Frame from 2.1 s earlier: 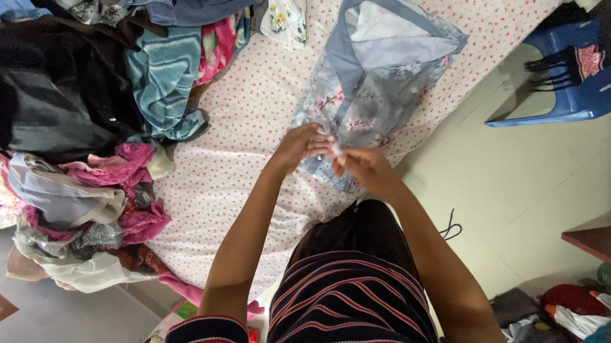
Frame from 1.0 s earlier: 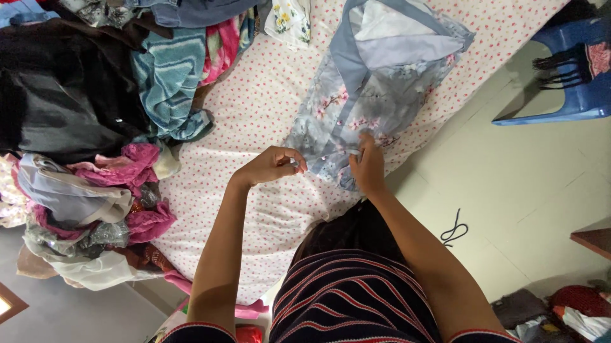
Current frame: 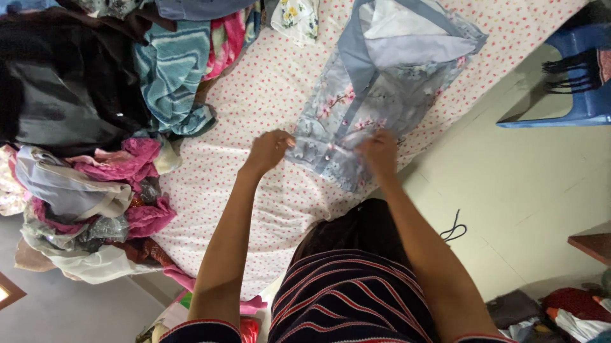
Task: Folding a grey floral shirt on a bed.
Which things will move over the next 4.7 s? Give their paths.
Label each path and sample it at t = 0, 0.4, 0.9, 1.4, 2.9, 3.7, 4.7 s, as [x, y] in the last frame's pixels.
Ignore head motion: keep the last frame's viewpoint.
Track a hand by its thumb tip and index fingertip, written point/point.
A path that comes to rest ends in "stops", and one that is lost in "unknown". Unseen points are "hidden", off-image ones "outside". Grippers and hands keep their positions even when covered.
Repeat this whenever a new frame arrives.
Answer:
left hand: [286, 143]/[294, 144] [274, 144]/[278, 143] [302, 136]/[314, 125] [318, 155]/[317, 144] [299, 147]/[294, 143] [312, 142]/[312, 131] [337, 161]/[352, 157]
right hand: [366, 142]/[369, 140] [417, 168]/[420, 173] [357, 167]/[364, 152] [367, 172]/[371, 163] [372, 151]/[379, 155] [370, 156]/[373, 156] [354, 146]/[357, 143]

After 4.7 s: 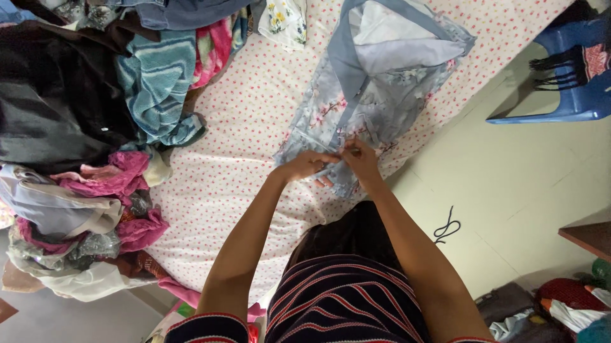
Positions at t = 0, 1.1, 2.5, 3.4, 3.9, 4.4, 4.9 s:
left hand: [324, 167]/[339, 162] [329, 158]/[335, 153] [328, 160]/[330, 152] [329, 145]/[330, 141] [330, 155]/[331, 149] [309, 135]/[310, 133] [310, 151]/[313, 143]
right hand: [341, 150]/[344, 147] [345, 160]/[337, 152] [344, 166]/[339, 156] [343, 166]/[346, 166] [341, 159]/[339, 158] [371, 175]/[366, 173] [392, 150]/[394, 136]

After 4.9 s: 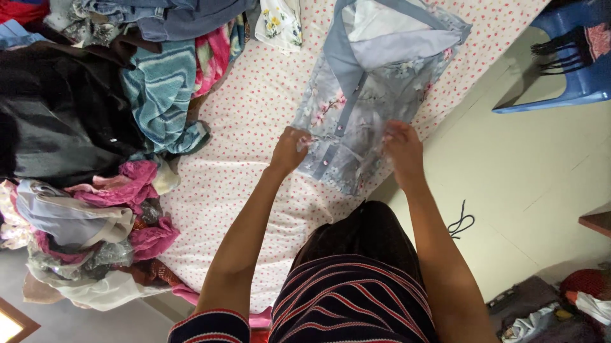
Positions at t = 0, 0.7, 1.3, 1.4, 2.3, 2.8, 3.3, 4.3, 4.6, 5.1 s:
grey floral shirt: [374, 95] [375, 92] [365, 100] [366, 92] [363, 62] [363, 58] [360, 62] [353, 103] [365, 104] [428, 19]
left hand: [305, 146]/[308, 138] [304, 167]/[301, 153] [283, 162]/[284, 154] [290, 147]/[287, 141] [318, 23]/[320, 27] [325, 9]/[318, 11] [309, 59]/[305, 76] [314, 88]/[315, 82] [322, 84]/[323, 79] outside
right hand: [385, 141]/[387, 127] [343, 195]/[351, 169] [355, 193]/[355, 179] [364, 180]/[364, 169] [426, 43]/[422, 54] [419, 41]/[417, 55] [399, 69]/[411, 73] [388, 107]/[386, 102] [402, 112]/[406, 102] [489, 10]/[474, 10]

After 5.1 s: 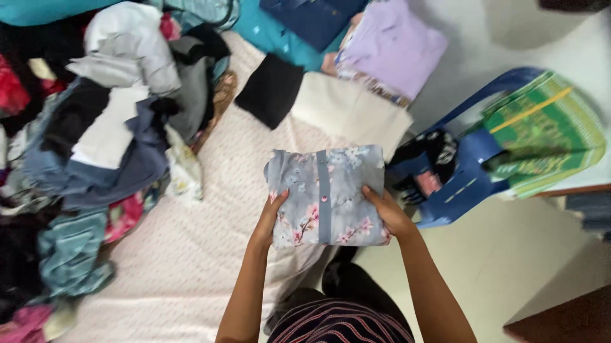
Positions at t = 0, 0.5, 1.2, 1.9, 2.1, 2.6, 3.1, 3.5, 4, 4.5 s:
grey floral shirt: [327, 196] [372, 74] outside outside outside outside outside outside [286, 37] [271, 93]
left hand: [286, 192]/[288, 182] [336, 76]/[326, 77] outside outside outside outside outside outside [257, 69]/[255, 73] [245, 96]/[235, 85]
right hand: [367, 189]/[361, 182] [410, 58]/[400, 69] outside outside outside outside outside outside [317, 37]/[308, 28] [298, 74]/[298, 59]

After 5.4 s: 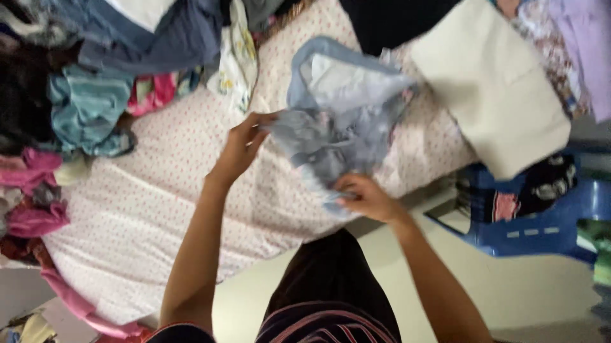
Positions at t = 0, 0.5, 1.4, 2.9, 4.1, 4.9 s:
grey floral shirt: [342, 124] [276, 186] [293, 202] [182, 265] [235, 219] [226, 230]
left hand: [266, 129]/[271, 118] [181, 229]/[179, 220] [303, 152]/[297, 149] [94, 301]/[73, 299] [234, 235]/[229, 233] [246, 258]/[243, 252]
right hand: [339, 203]/[336, 191] [249, 266]/[245, 257] [348, 203]/[356, 213] [153, 322]/[147, 312] [351, 157]/[358, 156] [374, 186]/[387, 172]

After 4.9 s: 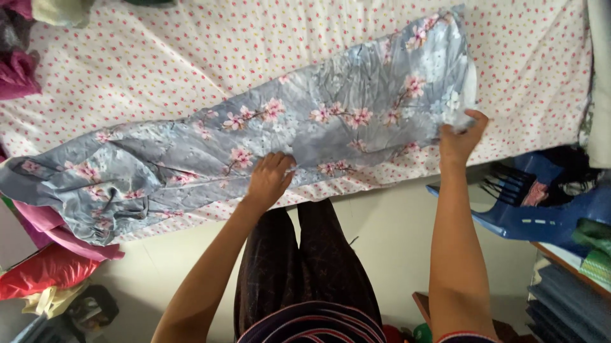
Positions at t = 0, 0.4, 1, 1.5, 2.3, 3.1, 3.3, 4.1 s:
grey floral shirt: [267, 138] [267, 135] [256, 164] [253, 161] [170, 169] [134, 183] [142, 180] [167, 169]
left hand: [292, 172]/[292, 164] [295, 175]/[292, 165] [315, 142]/[294, 106] [244, 157]/[207, 133] [59, 226]/[60, 227] [31, 249]/[34, 247] [46, 225]/[50, 218] [74, 213]/[31, 217]
right hand: [444, 127]/[468, 112] [451, 129]/[478, 108] [334, 101]/[336, 72] [344, 89]/[354, 59] [151, 183]/[143, 168] [145, 192]/[138, 188] [134, 187]/[128, 179] [166, 178]/[143, 167]

